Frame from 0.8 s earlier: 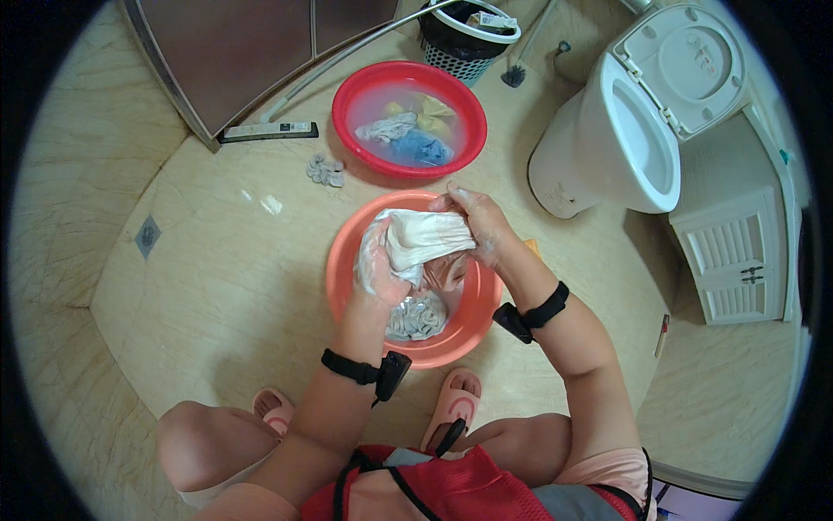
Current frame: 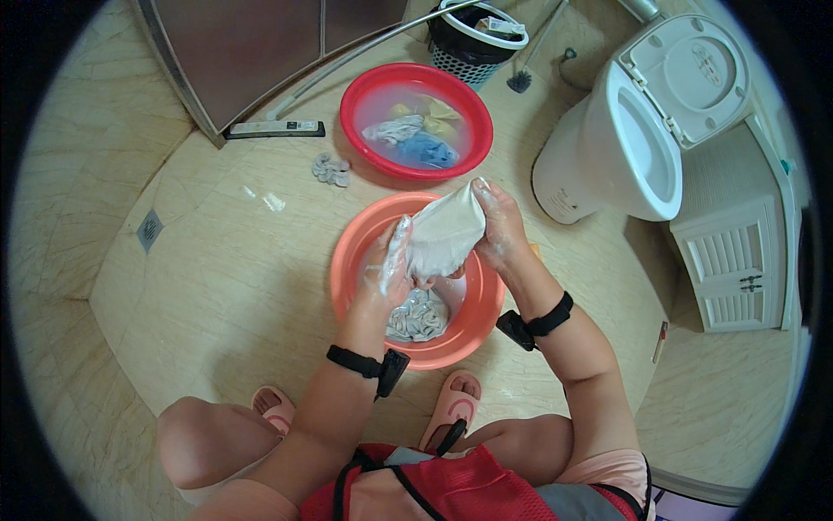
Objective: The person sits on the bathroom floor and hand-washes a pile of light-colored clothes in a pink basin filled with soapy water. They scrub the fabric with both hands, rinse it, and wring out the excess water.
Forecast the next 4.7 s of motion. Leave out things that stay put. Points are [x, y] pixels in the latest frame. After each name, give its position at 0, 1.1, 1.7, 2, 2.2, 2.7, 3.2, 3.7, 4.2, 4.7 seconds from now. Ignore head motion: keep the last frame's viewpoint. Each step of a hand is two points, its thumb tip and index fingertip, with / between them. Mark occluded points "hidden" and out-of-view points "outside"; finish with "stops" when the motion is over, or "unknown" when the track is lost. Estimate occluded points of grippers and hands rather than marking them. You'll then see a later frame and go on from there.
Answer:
white and pink garment: [442, 234] [428, 285] [414, 261] [418, 252] [431, 271] [417, 258] [431, 276] [432, 241] [454, 228] [461, 232]
left hand: [406, 221]/[431, 225] [412, 236]/[439, 244] [404, 243]/[429, 241] [420, 234]/[445, 239] [416, 240]/[440, 241] [411, 235]/[437, 236] [419, 229]/[443, 234] [383, 205]/[431, 210] [443, 266]/[442, 254] [435, 231]/[453, 213]
right hand: [473, 181]/[464, 186] [397, 252]/[410, 258] [377, 293]/[388, 288] [390, 276]/[404, 273] [408, 243]/[418, 245] [382, 285]/[396, 283] [401, 237]/[419, 244] [451, 189]/[436, 208] [478, 181]/[465, 185] [497, 188]/[486, 186]

